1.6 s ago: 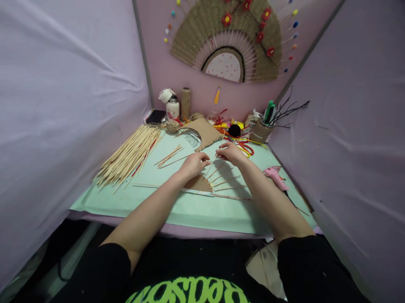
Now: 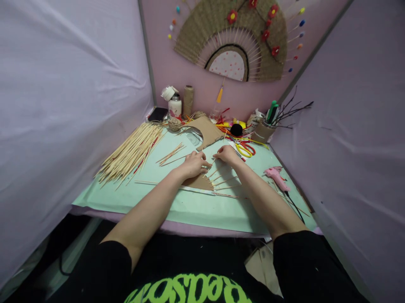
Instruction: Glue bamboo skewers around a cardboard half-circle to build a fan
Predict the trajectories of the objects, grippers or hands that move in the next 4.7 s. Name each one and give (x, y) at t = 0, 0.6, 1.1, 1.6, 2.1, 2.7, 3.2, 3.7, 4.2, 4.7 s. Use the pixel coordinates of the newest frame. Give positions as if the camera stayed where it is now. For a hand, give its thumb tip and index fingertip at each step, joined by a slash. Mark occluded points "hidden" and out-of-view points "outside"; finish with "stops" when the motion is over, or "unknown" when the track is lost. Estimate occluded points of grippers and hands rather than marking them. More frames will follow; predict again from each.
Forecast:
right hand: (213, 156)/(217, 156) (213, 156)/(218, 156) (213, 157)/(217, 155) (213, 156)/(217, 155) (218, 151)/(218, 155) stops

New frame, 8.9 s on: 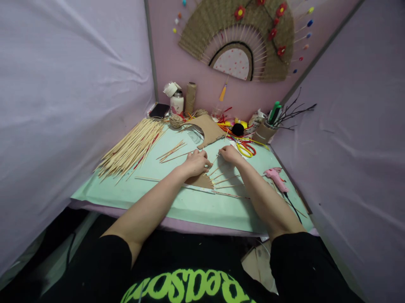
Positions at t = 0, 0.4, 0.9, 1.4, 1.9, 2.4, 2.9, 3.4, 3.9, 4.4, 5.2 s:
pink hot glue gun: (276, 178) (276, 178) (276, 178) (276, 178) (276, 174) (276, 174) (277, 173) (277, 161) (222, 167) (219, 167) (218, 168)
left hand: (208, 170)/(212, 167) (208, 170)/(212, 167) (208, 169)/(212, 165) (204, 157)/(205, 157) (208, 159)/(207, 158) (207, 158)/(209, 157) unknown
right hand: (220, 150)/(219, 154) (220, 150)/(219, 154) (221, 151)/(220, 154) (246, 155)/(245, 156) (272, 175)/(279, 177) (269, 177)/(277, 179) (274, 175)/(278, 177) (270, 164)/(261, 169) (221, 170)/(220, 179) (220, 169)/(218, 179) (219, 170)/(221, 182)

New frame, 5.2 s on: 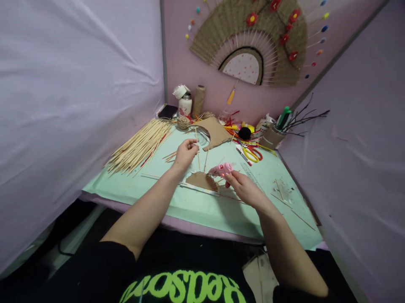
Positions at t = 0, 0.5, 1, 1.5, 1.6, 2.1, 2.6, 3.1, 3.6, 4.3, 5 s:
pink hot glue gun: (223, 170) (222, 171) (269, 169) (284, 183) (282, 183) (286, 187) stops
thin bamboo skewer: (197, 148) (198, 148) (198, 148) (205, 153) (207, 155) (210, 156) (214, 157) (213, 159) stops
left hand: (198, 147)/(198, 142) (199, 147)/(198, 142) (199, 148)/(199, 142) (207, 153)/(206, 147) (208, 154)/(208, 149) (212, 157)/(212, 154) (210, 162)/(214, 159) (209, 167)/(214, 163) (209, 168)/(213, 167) (209, 170)/(207, 173) (209, 170)/(206, 174)
right hand: (224, 173)/(225, 185) (223, 174)/(226, 186) (266, 172)/(259, 179) (283, 185)/(288, 184) (283, 179)/(288, 176) (211, 143)/(213, 139) (215, 146)/(219, 144) (213, 150)/(216, 148) (215, 152)/(215, 153) stops

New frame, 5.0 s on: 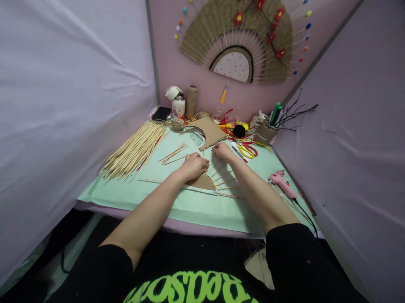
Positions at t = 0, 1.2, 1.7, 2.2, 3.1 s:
left hand: (206, 170)/(203, 174) (203, 186)/(206, 172) stops

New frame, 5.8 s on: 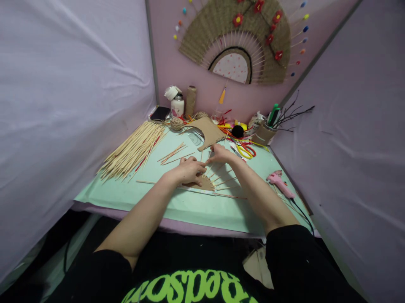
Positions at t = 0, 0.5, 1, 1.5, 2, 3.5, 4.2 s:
left hand: (201, 185)/(200, 179) (200, 185)/(200, 179) (201, 185)/(199, 179) (201, 186)/(200, 179) (201, 186)/(199, 179) (201, 162)/(200, 161) (194, 194)/(200, 165)

